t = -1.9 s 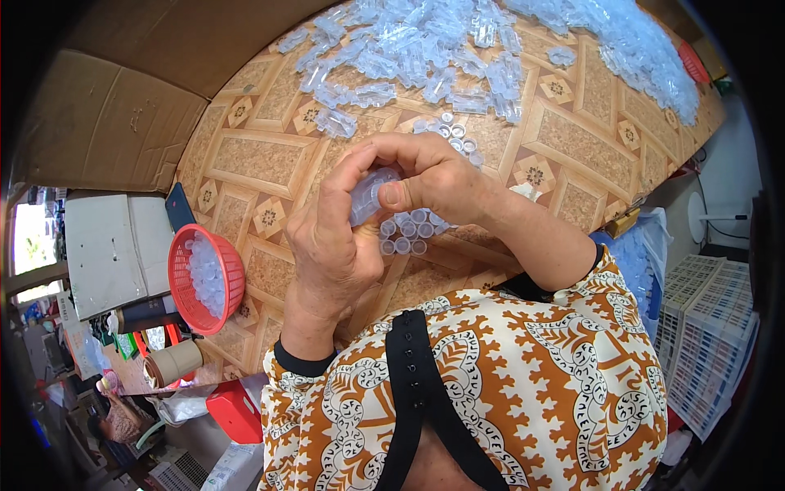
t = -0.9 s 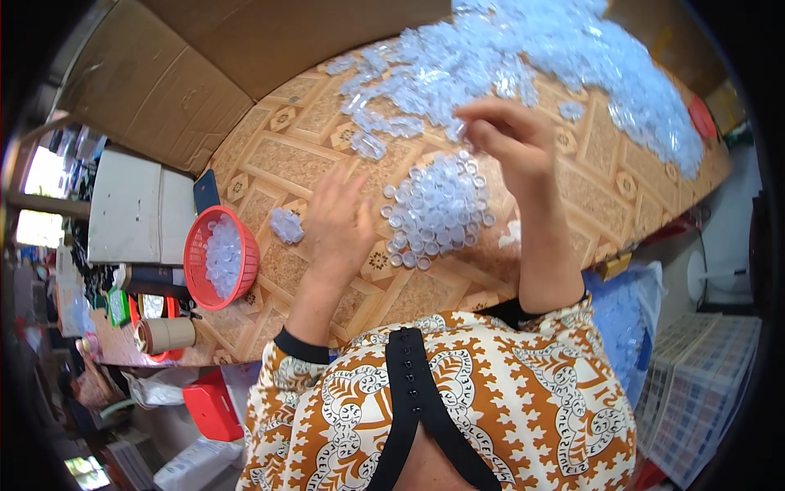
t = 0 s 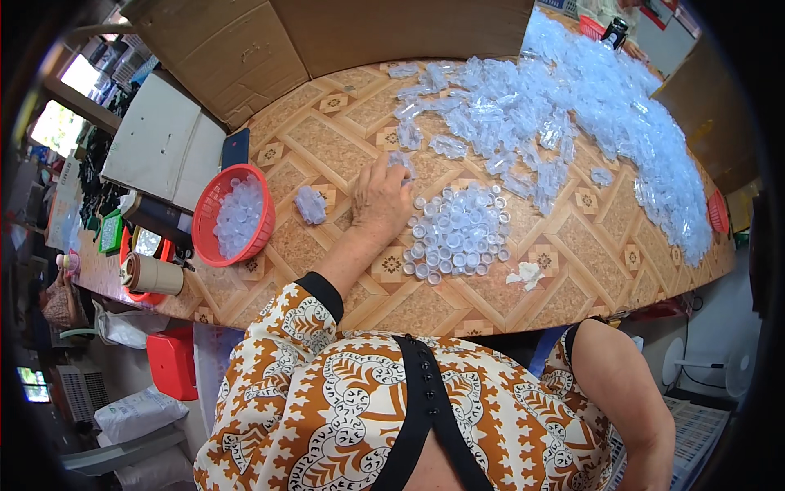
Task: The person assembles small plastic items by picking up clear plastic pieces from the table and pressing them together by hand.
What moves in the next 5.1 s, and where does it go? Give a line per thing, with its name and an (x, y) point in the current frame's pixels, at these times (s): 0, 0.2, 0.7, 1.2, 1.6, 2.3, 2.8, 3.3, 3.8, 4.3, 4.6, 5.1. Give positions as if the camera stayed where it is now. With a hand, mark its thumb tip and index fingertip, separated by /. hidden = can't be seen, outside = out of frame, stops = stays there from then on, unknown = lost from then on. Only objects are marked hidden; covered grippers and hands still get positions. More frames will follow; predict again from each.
clear plastic shell half: (402, 166) (403, 162) (437, 172) (431, 177) (428, 185) (417, 157) (420, 157) (420, 159) stops
left hand: (407, 189)/(402, 176) (408, 189)/(404, 174) (433, 202)/(433, 184) (438, 212)/(424, 167) (437, 215)/(416, 163) (431, 180)/(412, 145) (432, 182)/(415, 145) (429, 180)/(419, 151) (434, 181)/(419, 152) stops
right hand: outside outside (441, 169)/(439, 147) (433, 177)/(422, 154) (428, 184)/(415, 160) (483, 120)/(502, 108) (469, 144)/(484, 102) (499, 131)/(508, 109) (473, 140)/(469, 131) (457, 109)/(449, 103) (463, 107)/(460, 103) (441, 108)/(442, 97)

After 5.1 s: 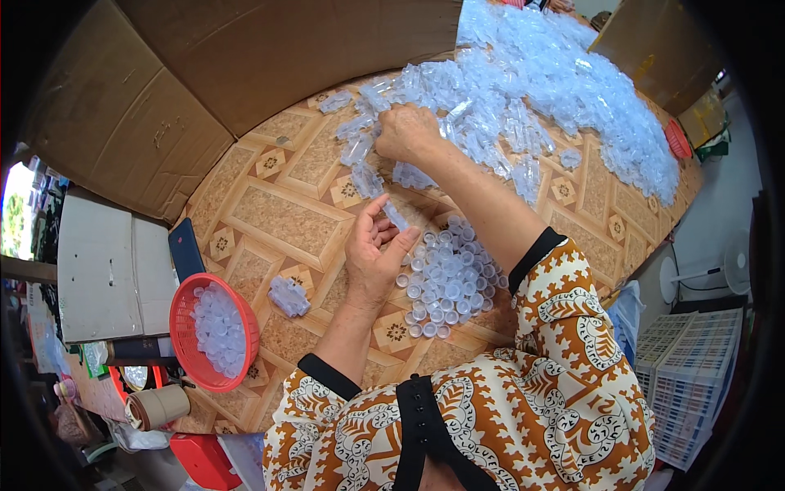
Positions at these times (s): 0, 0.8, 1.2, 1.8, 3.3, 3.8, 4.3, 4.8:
clear plastic shell half: (396, 217) (390, 217) (398, 219) (400, 231) (404, 238) (387, 257) (406, 265) (420, 267)
clear plastic shell half with socket: (375, 129) (382, 129) (407, 209) (426, 214) (410, 234) (387, 251) (405, 261) (419, 263)
left hand: (415, 229)/(388, 197) (411, 230)/(379, 196) (421, 241)/(388, 195) (423, 258)/(381, 201) (421, 267)/(396, 211) (404, 258)/(389, 232) (421, 271)/(404, 249) (434, 275)/(410, 240)
right hand: (388, 135)/(384, 121) (391, 134)/(378, 121) (420, 232)/(401, 181) (435, 260)/(410, 186) (413, 268)/(408, 197) (488, 209)/(472, 204) (480, 213)/(474, 207) (453, 230)/(442, 222)

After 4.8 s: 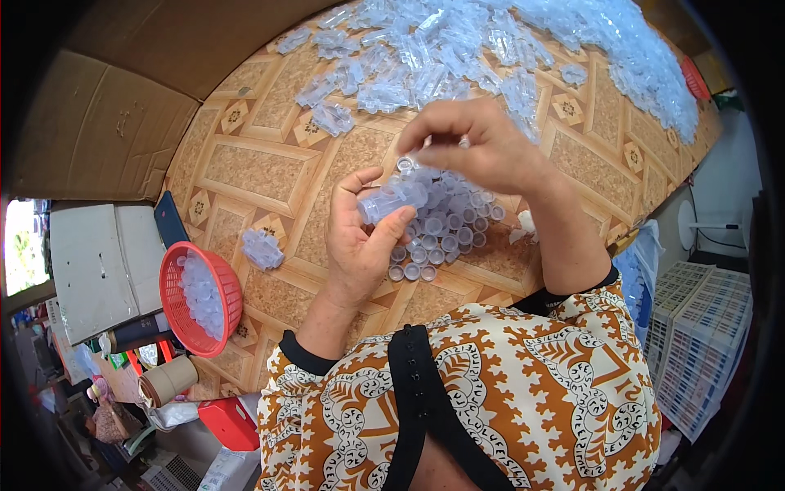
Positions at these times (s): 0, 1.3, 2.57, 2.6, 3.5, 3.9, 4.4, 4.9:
clear plastic shell half: (391, 203) (392, 226) (271, 268) stops
clear plastic shell half with socket: (390, 198) (391, 221) (271, 265) stops
small round plastic cap: (406, 163) (401, 216) hidden hidden hidden hidden hidden hidden
clear plastic shell half: hidden (379, 97) (379, 97) (381, 97) (364, 126) (384, 147) (395, 161) (387, 162)
left hand: (406, 211)/(377, 173) (402, 230)/(365, 154) (322, 187)/(308, 162) (327, 171)/(313, 146) (364, 161)/(350, 136) (352, 164)/(350, 145) (403, 196)/(374, 155) (385, 192)/(357, 149)
right hand: (422, 156)/(407, 148) (399, 231)/(354, 198) (408, 109)/(392, 93) (407, 111)/(390, 95) (379, 119)/(368, 116) (390, 123)/(375, 124) (384, 137)/(381, 132) (496, 64)/(508, 64)

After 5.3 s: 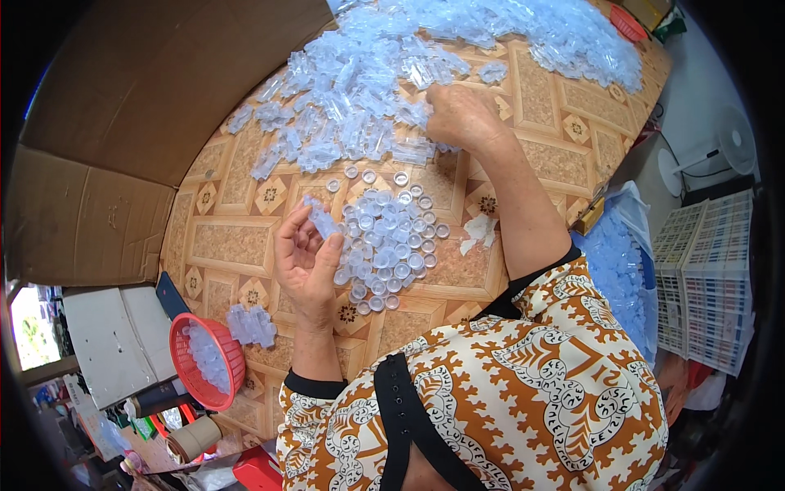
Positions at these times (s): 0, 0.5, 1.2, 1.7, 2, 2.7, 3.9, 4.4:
clear plastic shell half: (321, 218) (326, 222) (309, 231) (314, 220) (318, 220) (316, 222) (321, 225) (310, 228)
clear plastic shell half with socket: hidden (400, 103) (323, 207) (450, 51) hidden hidden hidden hidden
clear plastic shell half with socket: hidden hidden hidden hidden hidden hidden (386, 114) (323, 201)
left hand: (335, 239)/(305, 206) (349, 241)/(316, 209) (343, 241)/(309, 207) (334, 237)/(305, 209) (336, 238)/(306, 213) (336, 235)/(309, 214) (346, 240)/(313, 217) (352, 242)/(311, 214)
right hand: (440, 122)/(440, 115) (415, 108)/(396, 98) (347, 241)/(306, 186) (434, 62)/(438, 37) (389, 108)/(381, 92) (406, 98)/(395, 88) (389, 85)/(381, 104) (336, 215)/(310, 182)

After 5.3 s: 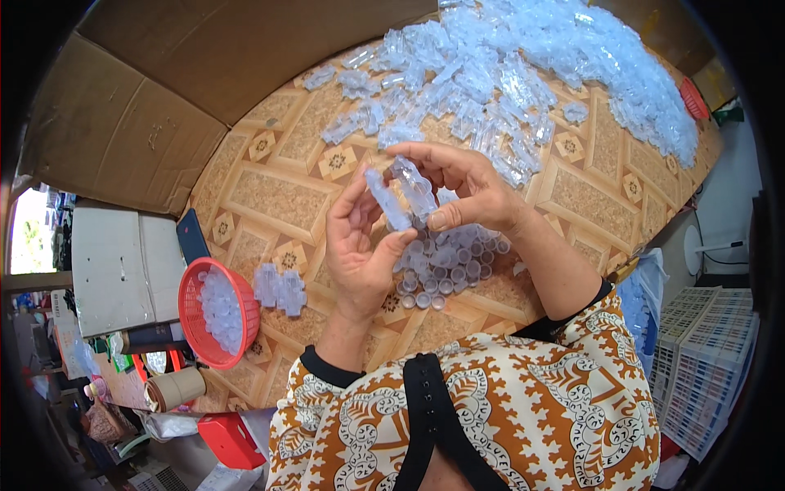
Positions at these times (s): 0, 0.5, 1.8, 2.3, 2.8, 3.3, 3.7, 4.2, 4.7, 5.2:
clear plastic shell half with socket: (415, 189) (403, 195) (404, 203) (404, 198) stops
left hand: (414, 232)/(366, 177) (414, 234)/(376, 177) (412, 236)/(380, 183) (412, 233)/(382, 179) (409, 230)/(382, 178) (410, 231)/(382, 177) (410, 232)/(384, 178) (411, 233)/(385, 180) (408, 232)/(383, 181) (404, 227)/(385, 172)
right hand: (429, 228)/(393, 152) (419, 242)/(388, 158) (420, 251)/(387, 166) (424, 242)/(390, 162) (422, 246)/(390, 159) (422, 245)/(390, 159) (421, 243)/(389, 159) (419, 240)/(390, 162) (420, 245)/(387, 162) (411, 243)/(387, 162)

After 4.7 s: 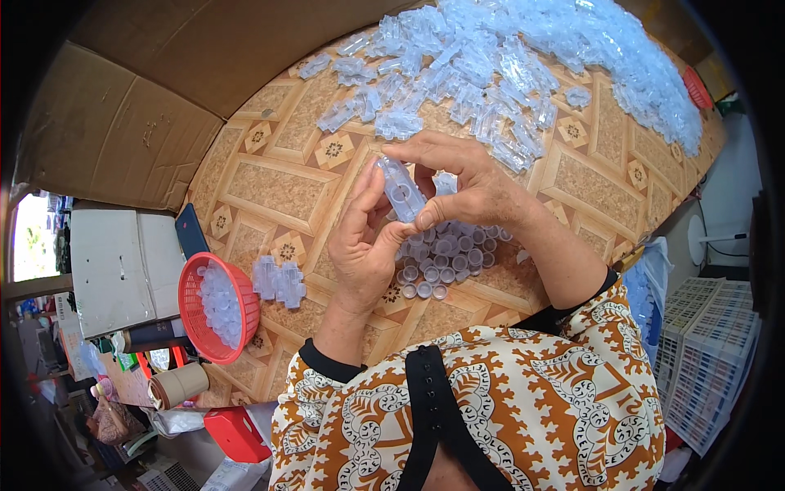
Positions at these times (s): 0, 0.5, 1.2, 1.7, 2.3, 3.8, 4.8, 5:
clear plastic shell half: (399, 193) (397, 190) (371, 200) (385, 188) (386, 182) (384, 195) (406, 220) (405, 222)
clear plastic shell half with socket: (402, 189) (399, 186) (373, 195) (381, 184) (382, 180) (382, 189) (408, 216) (408, 218)
small round plastic cap: hidden hidden (441, 149) (441, 149) hidden (438, 148) (417, 198) (414, 198)
left hand: (408, 223)/(381, 172) (404, 218)/(383, 162) (393, 205)/(372, 165) (376, 203)/(367, 158) (400, 211)/(369, 160) (374, 202)/(370, 178) (389, 202)/(409, 194) (385, 202)/(414, 198)
right hand: (420, 236)/(385, 152) (411, 235)/(385, 151) (392, 217)/(386, 165) (397, 212)/(383, 153) (399, 205)/(386, 138) (446, 152)/(446, 140) (416, 198)/(409, 186) (409, 207)/(411, 193)

